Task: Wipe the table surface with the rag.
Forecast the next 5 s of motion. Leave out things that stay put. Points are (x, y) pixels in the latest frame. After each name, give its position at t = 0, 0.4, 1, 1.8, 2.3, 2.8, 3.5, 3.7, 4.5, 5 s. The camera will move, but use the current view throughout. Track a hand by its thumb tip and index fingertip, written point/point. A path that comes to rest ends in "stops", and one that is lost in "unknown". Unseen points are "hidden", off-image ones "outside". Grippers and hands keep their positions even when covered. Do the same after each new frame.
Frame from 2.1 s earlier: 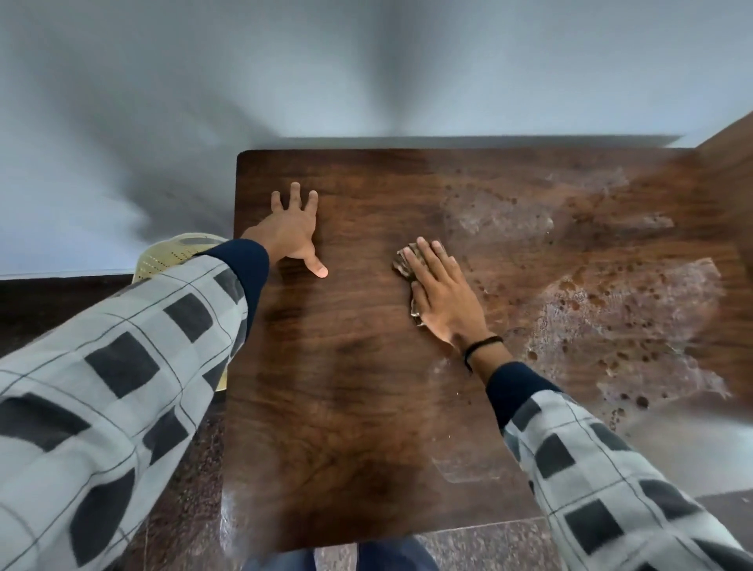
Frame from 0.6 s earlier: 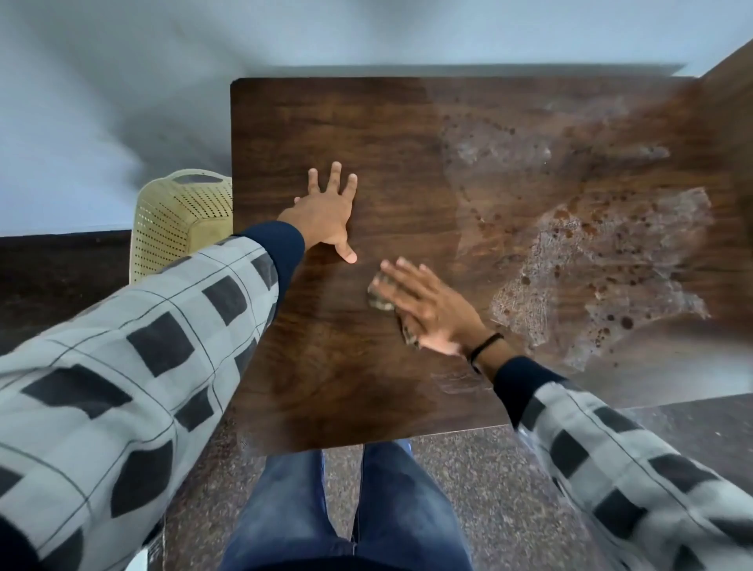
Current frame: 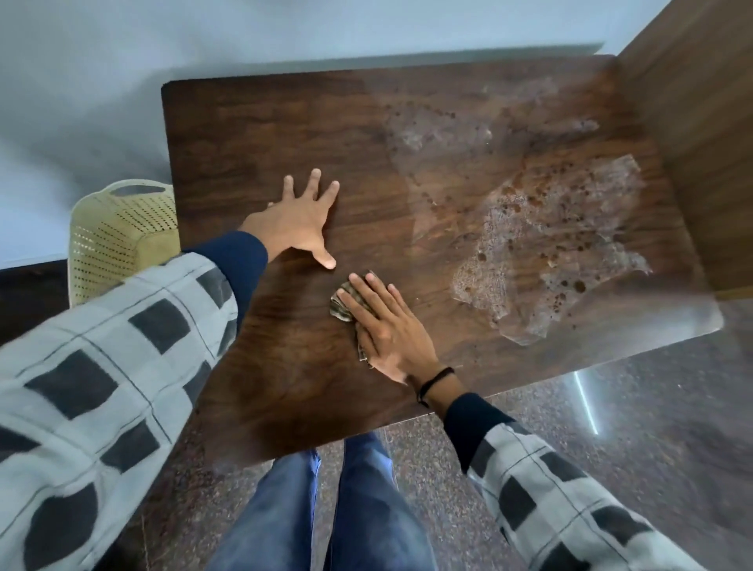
brown patterned rag: (354, 314) (373, 304) (358, 359) (363, 359) (392, 337) (402, 322) (405, 364) (419, 352) (402, 294) (390, 291)
right hand: (360, 325)/(346, 288) (378, 316)/(373, 276) (365, 377)/(348, 339) (371, 384)/(355, 341) (393, 351)/(383, 309) (406, 333)/(405, 293) (409, 376)/(397, 336) (423, 361)/(428, 320) (405, 303)/(402, 264) (398, 297)/(385, 258)

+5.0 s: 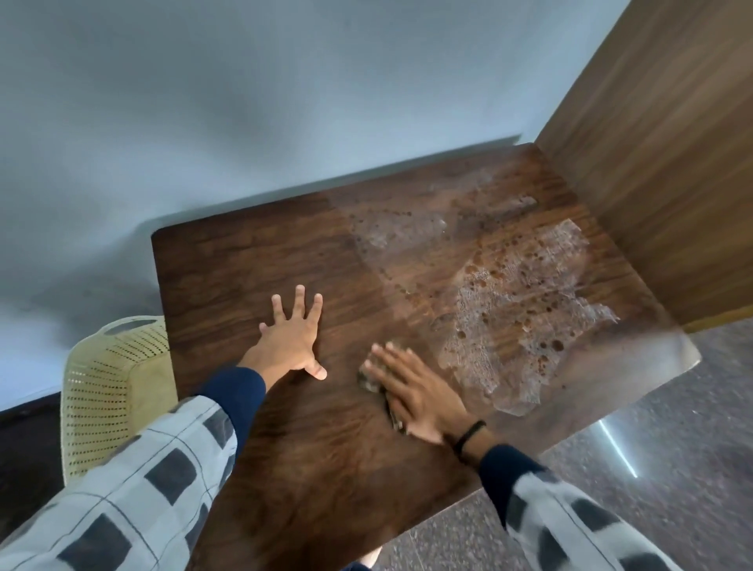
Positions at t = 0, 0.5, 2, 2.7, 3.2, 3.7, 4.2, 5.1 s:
brown patterned rag: (381, 385) (381, 369) (361, 277) (338, 218) (349, 210) (352, 232) (296, 213) (363, 233)
left hand: (322, 379)/(317, 297) (326, 373)/(315, 294) (329, 328)/(308, 248) stops
right hand: (390, 390)/(372, 354) (385, 377)/(374, 339) (369, 285)/(357, 254) (340, 221)/(329, 196) (351, 206)/(346, 182) (357, 234)/(345, 208) (295, 211)/(288, 191) (365, 229)/(356, 208)

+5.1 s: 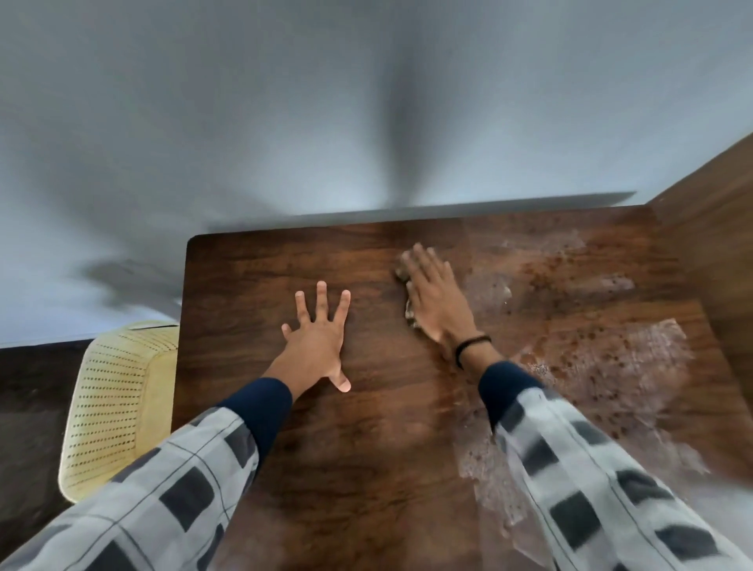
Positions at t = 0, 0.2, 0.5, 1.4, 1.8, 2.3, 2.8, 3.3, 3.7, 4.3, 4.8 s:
brown patterned rag: (409, 285) (420, 297) (414, 369) (430, 459) (427, 404) (436, 523) (447, 563) outside outside (477, 510) (477, 485)
left hand: (346, 392)/(345, 292) (346, 393)/(346, 293) (347, 392)/(345, 292) (345, 392)/(344, 292) (344, 396)/(346, 294) (378, 484)/(387, 376) (370, 499)/(385, 384) stops
right hand: (413, 282)/(409, 253) (424, 296)/(418, 267) (417, 372)/(414, 337) (435, 466)/(434, 422) (432, 408)/(436, 370) (439, 529)/(438, 483) (450, 567)/(451, 519) outside outside/(463, 562) (484, 513)/(472, 471) (483, 492)/(476, 448)

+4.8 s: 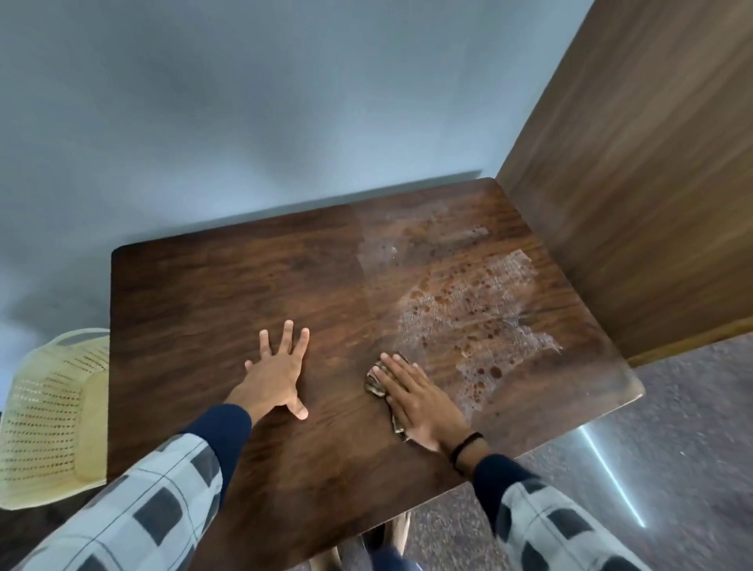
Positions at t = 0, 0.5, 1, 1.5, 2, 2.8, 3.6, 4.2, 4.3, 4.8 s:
brown patterned rag: (386, 391) (377, 382) (369, 374) (368, 370) (368, 341) (351, 276) (348, 248) (360, 258) (358, 230) (360, 217)
left hand: (301, 422)/(302, 332) (301, 423)/(302, 332) (301, 422)/(302, 331) (301, 420)/(302, 328) (302, 421)/(298, 326) (307, 415)/(297, 326) (315, 307)/(289, 244) stops
right hand: (392, 395)/(380, 362) (381, 388)/(365, 359) (374, 377)/(356, 351) (375, 376)/(354, 350) (376, 345)/(351, 326) (357, 275)/(337, 255) (350, 248)/(337, 232) (370, 261)/(349, 243) (368, 230)/(347, 210) (367, 219)/(348, 201)

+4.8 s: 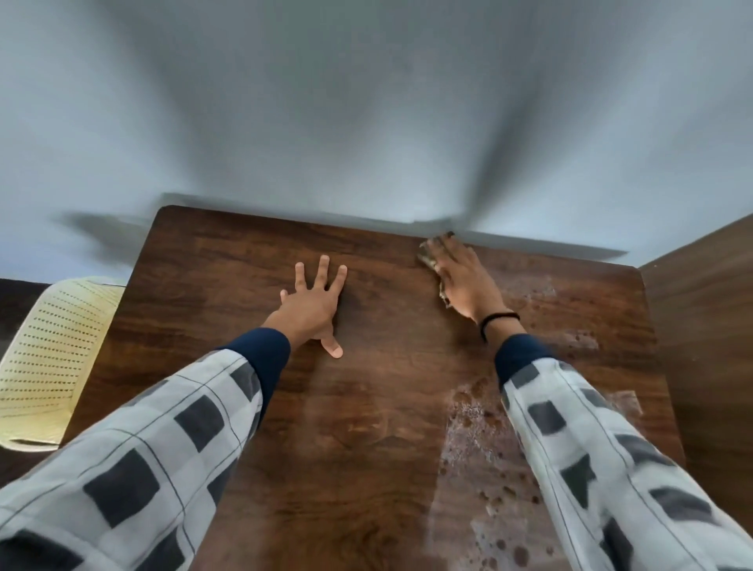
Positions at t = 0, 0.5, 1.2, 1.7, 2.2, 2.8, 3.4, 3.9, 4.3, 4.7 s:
brown patterned rag: (437, 264) (442, 264) (425, 300) (440, 286) (452, 278) (443, 342) (420, 477) (408, 559) outside outside
left hand: (338, 359)/(340, 267) (337, 358)/(340, 267) (338, 359)/(342, 267) (337, 359)/(341, 266) (337, 361)/(341, 267) (337, 364)/(341, 268) (361, 455)/(376, 352) stops
right hand: (445, 270)/(430, 239) (452, 271)/(442, 236) (444, 311)/(424, 272) (457, 300)/(441, 260) (471, 293)/(449, 255) (456, 358)/(440, 324) (428, 507)/(410, 459) outside/(399, 547) outside outside

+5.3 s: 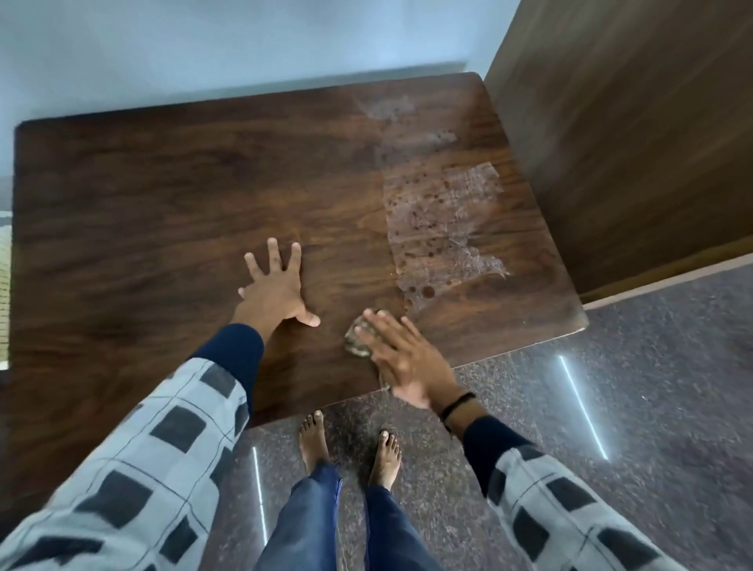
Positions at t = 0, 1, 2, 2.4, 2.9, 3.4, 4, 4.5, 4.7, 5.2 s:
brown patterned rag: (367, 338) (380, 334) (400, 326) (398, 315) (403, 281) (391, 311) (391, 320) (384, 277) (375, 213) (366, 187)
right hand: (380, 354)/(363, 323) (384, 355)/(376, 322) (415, 341)/(399, 308) (410, 329)/(395, 295) (408, 297)/(401, 264) (399, 328)/(385, 298) (409, 328)/(377, 303) (406, 285)/(371, 259) (384, 223)/(371, 195) (374, 194)/(363, 167)

